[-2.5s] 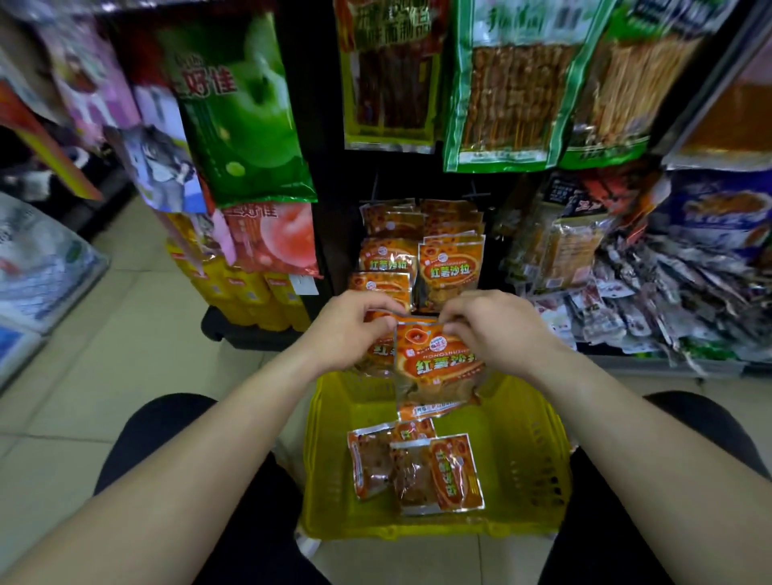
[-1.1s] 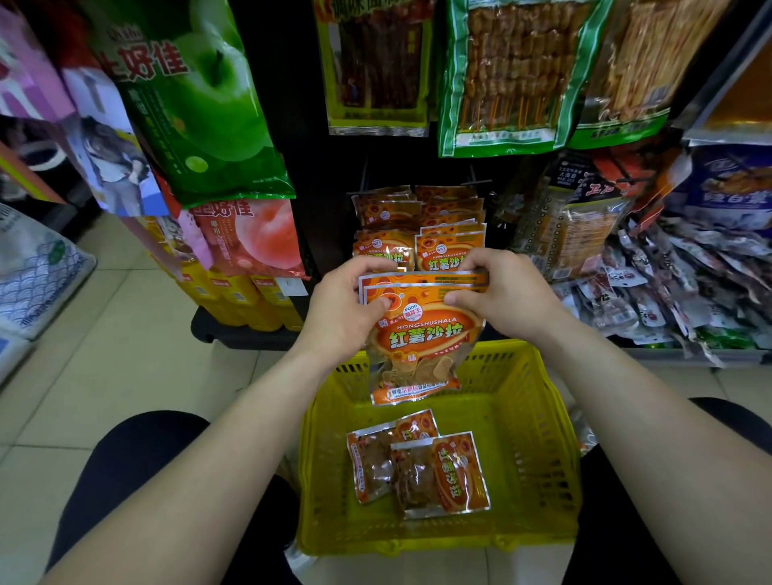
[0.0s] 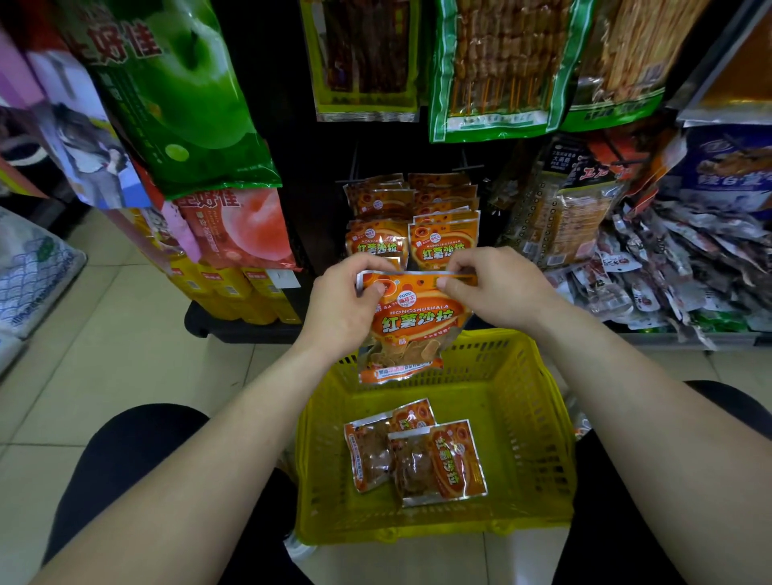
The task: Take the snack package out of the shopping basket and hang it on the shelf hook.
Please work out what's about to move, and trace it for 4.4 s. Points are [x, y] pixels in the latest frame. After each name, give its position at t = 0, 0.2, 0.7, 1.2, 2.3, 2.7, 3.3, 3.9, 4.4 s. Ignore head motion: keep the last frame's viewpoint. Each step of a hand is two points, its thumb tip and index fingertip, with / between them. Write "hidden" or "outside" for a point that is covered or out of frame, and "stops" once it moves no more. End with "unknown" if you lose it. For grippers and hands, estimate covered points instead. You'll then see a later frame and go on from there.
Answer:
orange snack packets: [410, 323] [412, 337] [457, 292] [453, 285] [440, 281] stops
orange snack packet: [379, 441] [379, 441] [379, 441] [379, 441] [379, 441] [379, 441] [387, 442] [388, 446] [386, 368]
orange snack packet: [437, 462] [437, 462] [437, 462] [437, 462] [437, 462] [437, 462] [438, 462] [433, 446] [476, 385]
left hand: [385, 276]/[396, 266] [402, 292]/[416, 281] [394, 294]/[392, 275] [441, 308]/[440, 298] [436, 315]/[433, 294] [394, 410]/[385, 394] [413, 426]/[401, 398] [418, 414]/[404, 416] [385, 353]/[383, 340]
right hand: [434, 282]/[451, 286] [420, 315]/[425, 309] [466, 253]/[460, 237] [459, 259]/[456, 251] [457, 267]/[463, 238] [456, 382]/[455, 364] [462, 442]/[476, 432] [454, 436]/[455, 424] [469, 365]/[469, 359]

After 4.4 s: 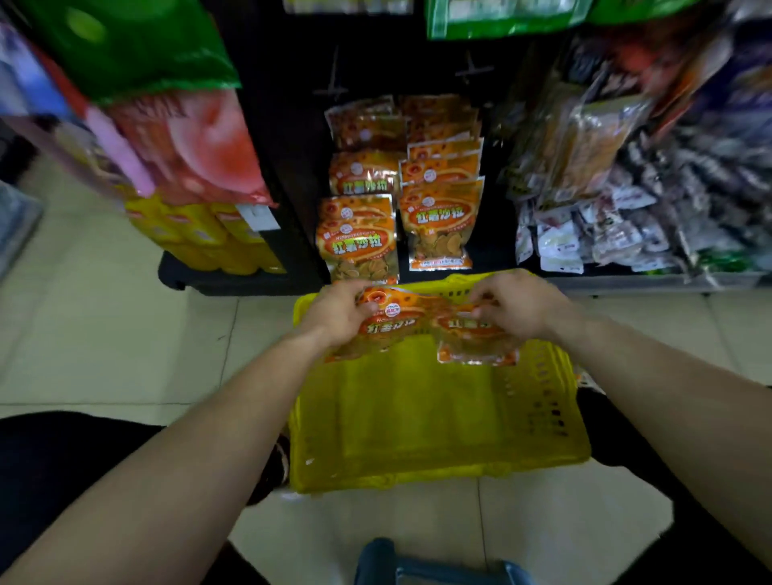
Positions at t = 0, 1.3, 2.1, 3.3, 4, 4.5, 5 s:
orange snack packets: [440, 222] [440, 222] [440, 222] [440, 222] [440, 222] [440, 222] [448, 205]
orange snack packet: [380, 318] [414, 242] [419, 254] [442, 231] [442, 232] [447, 234] [449, 239]
orange snack packet: [476, 333] [430, 261] [424, 265] [446, 242] [446, 246] [451, 247] [449, 252]
left hand: [378, 302]/[376, 289] [402, 204]/[394, 172] [396, 204]/[394, 193] [444, 256]/[450, 248] [444, 268]/[452, 255] [439, 255]/[439, 239] [432, 223]/[408, 175]
right hand: [469, 312]/[469, 307] [432, 210]/[484, 183] [451, 217]/[472, 203] [452, 207]/[450, 198] [444, 214]/[445, 202] [459, 221]/[468, 179] [460, 240]/[504, 208]

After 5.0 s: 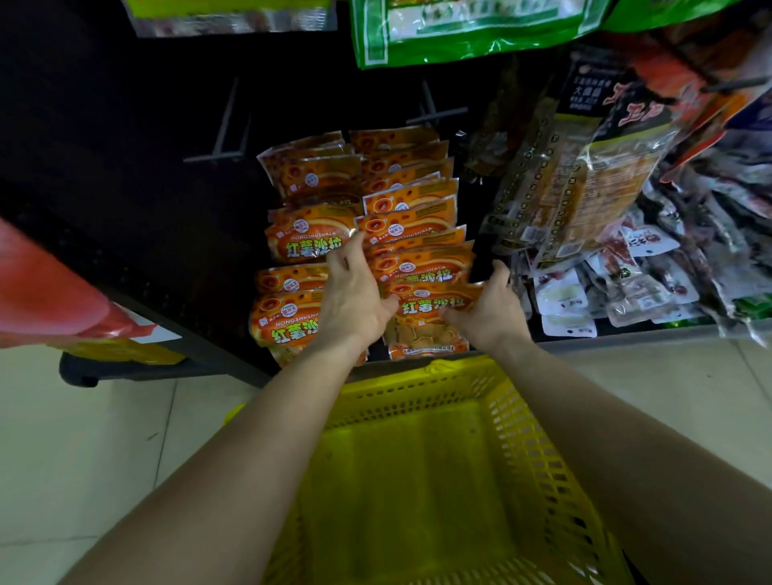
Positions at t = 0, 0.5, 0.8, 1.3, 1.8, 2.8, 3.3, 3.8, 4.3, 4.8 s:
orange snack packet: [293, 328] [293, 328] [293, 328] [293, 328] [293, 328] [293, 328] [293, 328] [293, 328] [293, 328] [316, 364]
left hand: [401, 293]/[362, 231] [409, 284]/[380, 229] [406, 267]/[355, 210] [398, 207]/[364, 184] [393, 208]/[360, 174] [338, 181]/[330, 152] [315, 194]/[309, 197] [327, 205]/[323, 203] [327, 208]/[320, 182] [304, 327]/[301, 300]
right hand: [440, 309]/[493, 261] [428, 298]/[465, 275] [431, 283]/[481, 215] [411, 213]/[455, 171] [411, 215]/[447, 150] unknown

